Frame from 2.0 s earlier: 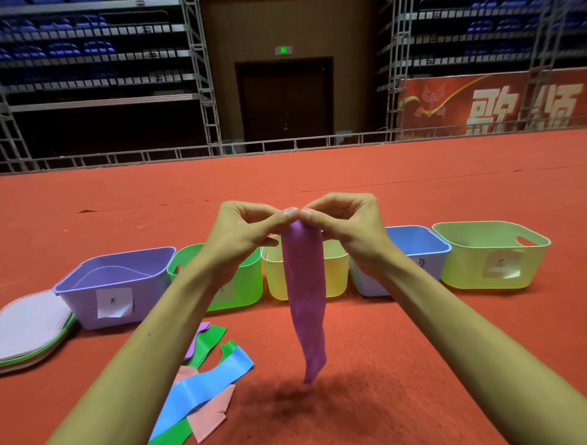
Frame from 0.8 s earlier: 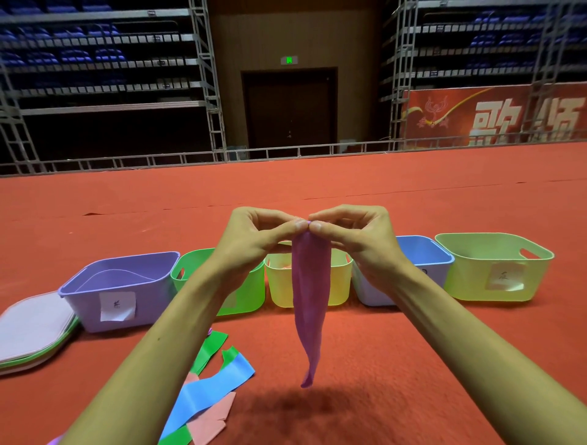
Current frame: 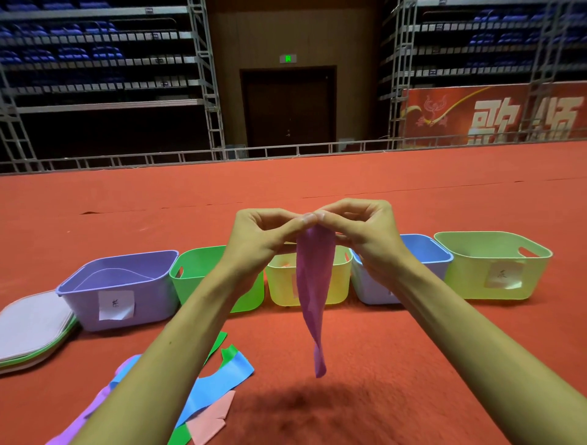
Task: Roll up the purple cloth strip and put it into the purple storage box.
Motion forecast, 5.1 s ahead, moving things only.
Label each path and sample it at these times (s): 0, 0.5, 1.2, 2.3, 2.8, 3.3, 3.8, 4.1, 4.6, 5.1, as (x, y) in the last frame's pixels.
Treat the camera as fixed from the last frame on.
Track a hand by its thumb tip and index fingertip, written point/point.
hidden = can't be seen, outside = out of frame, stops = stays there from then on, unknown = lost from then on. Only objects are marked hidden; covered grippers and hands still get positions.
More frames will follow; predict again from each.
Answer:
purple cloth strip: (314, 284) (329, 279) (325, 279) (328, 284) (312, 286) (314, 295) (320, 296) (321, 289) (323, 303) (316, 299)
left hand: (312, 222)/(312, 226) (350, 351)/(343, 350) (323, 349)/(324, 393) (317, 187)/(321, 207) (312, 200)/(316, 214) (311, 206)/(315, 220) (313, 222)/(316, 213) (313, 231)/(317, 214) (318, 224)/(316, 214) (312, 227)/(314, 226)
right hand: (317, 217)/(317, 217) (330, 185)/(332, 191) (333, 179)/(332, 185) (327, 195)/(322, 196) (327, 202)/(319, 205) (324, 210)/(317, 209) (325, 222)/(320, 211) (325, 226)/(320, 215) (325, 219)/(324, 211) (323, 225)/(317, 221)

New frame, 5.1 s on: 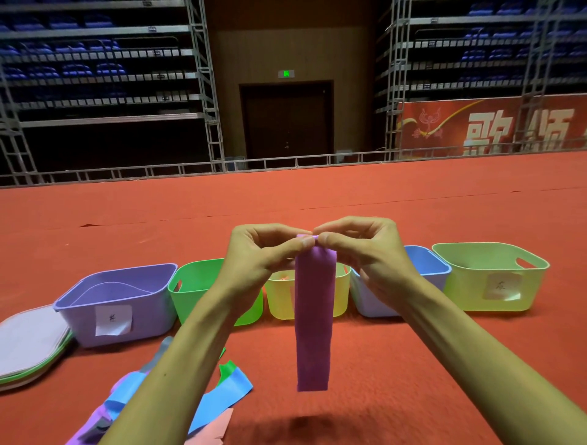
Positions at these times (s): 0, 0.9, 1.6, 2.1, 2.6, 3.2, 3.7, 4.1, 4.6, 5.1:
purple cloth strip: (315, 314) (319, 325) (311, 309) (322, 309) (322, 304) (320, 313) (336, 303) (306, 302) (333, 305) (331, 299)
left hand: (310, 243)/(312, 241) (315, 255)/(317, 238) (309, 236)/(306, 221) (309, 228)/(313, 227) (312, 243)/(313, 230) (318, 238)/(322, 237) (318, 250)/(318, 230) (319, 243)/(320, 235) (316, 245)/(320, 237) (325, 264)/(321, 238)
right hand: (320, 240)/(315, 236) (321, 248)/(316, 245) (316, 227)/(321, 226) (320, 231)/(322, 225) (330, 226)/(327, 235) (334, 235)/(331, 231) (333, 234)/(328, 235) (324, 241)/(326, 233) (332, 244)/(326, 233) (331, 239)/(322, 242)

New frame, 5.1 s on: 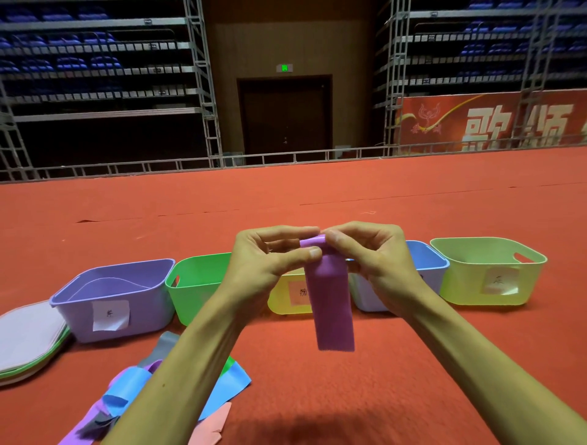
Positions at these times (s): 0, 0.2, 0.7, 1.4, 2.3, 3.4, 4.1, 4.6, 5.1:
purple cloth strip: (329, 294) (335, 298) (329, 296) (333, 298) (323, 285) (321, 278) (318, 276) (306, 275) (282, 285)
left hand: (323, 258)/(319, 232) (321, 254)/(320, 232) (320, 266)/(315, 240) (321, 268)/(315, 244) (313, 249)/(315, 249) (317, 272)/(311, 250) (313, 281)/(311, 260) (293, 280)/(292, 274) (262, 308)/(258, 281)
right hand: (330, 232)/(321, 236) (331, 239)/(320, 232) (327, 244)/(320, 246) (325, 253)/(319, 252) (325, 252)/(321, 242) (322, 251)/(320, 252) (320, 262)/(313, 265) (306, 284)/(302, 265) (272, 300)/(273, 279)

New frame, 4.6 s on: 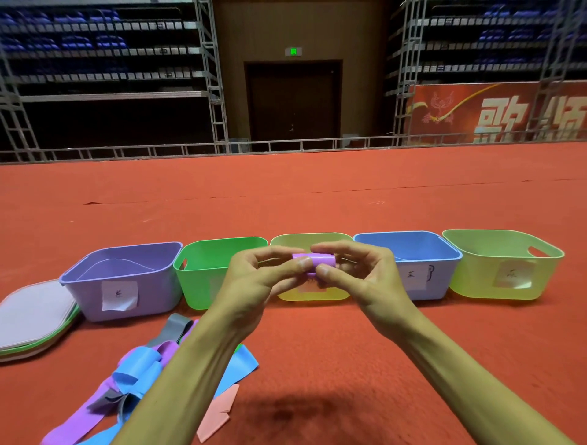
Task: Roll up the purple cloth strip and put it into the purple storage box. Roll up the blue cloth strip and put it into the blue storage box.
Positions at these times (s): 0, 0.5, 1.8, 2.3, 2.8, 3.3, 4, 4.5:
purple cloth strip: (315, 262) (290, 271) hidden hidden (164, 269) hidden hidden hidden
blue cloth strip: (238, 367) (238, 367) (238, 367) (238, 367) (238, 367) (213, 374) (355, 280) (365, 276)
left hand: (307, 265)/(305, 259) (275, 292)/(270, 265) unknown
right hand: (320, 270)/(316, 250) (285, 285)/(285, 264) unknown

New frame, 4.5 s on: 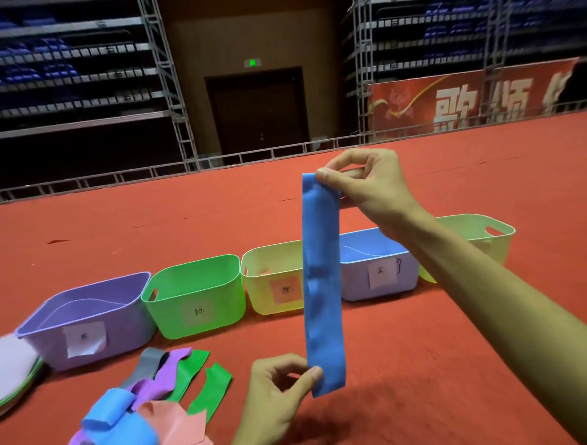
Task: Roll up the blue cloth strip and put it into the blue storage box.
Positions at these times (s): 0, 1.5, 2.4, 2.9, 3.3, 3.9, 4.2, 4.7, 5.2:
blue cloth strip: (322, 284) hidden hidden hidden hidden (303, 291) (294, 270) (292, 306) (291, 279)

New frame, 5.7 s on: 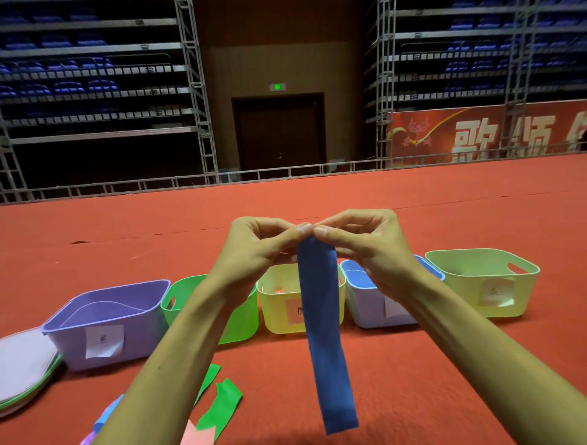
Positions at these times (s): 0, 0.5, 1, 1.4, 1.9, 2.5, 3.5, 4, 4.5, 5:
blue cloth strip: (324, 330) (315, 313) (321, 336) (315, 323) (315, 330) (316, 317) (315, 312) (306, 313) (306, 316) (304, 305)
left hand: (310, 229)/(311, 242) (309, 246)/(310, 234) (308, 261)/(312, 246) (308, 261)/(315, 243) (307, 253)/(312, 234) (311, 239)/(311, 228) (303, 237)/(308, 245) (301, 251)/(299, 235) (302, 245)/(304, 241) (301, 253)/(301, 236)
right hand: (320, 233)/(317, 231) (318, 243)/(315, 234) (324, 251)/(319, 251) (320, 244)/(315, 247) (313, 237)/(321, 220) (315, 239)/(333, 216) (320, 241)/(319, 234) (316, 242)/(313, 244) (318, 250)/(316, 236) (317, 243)/(315, 240)

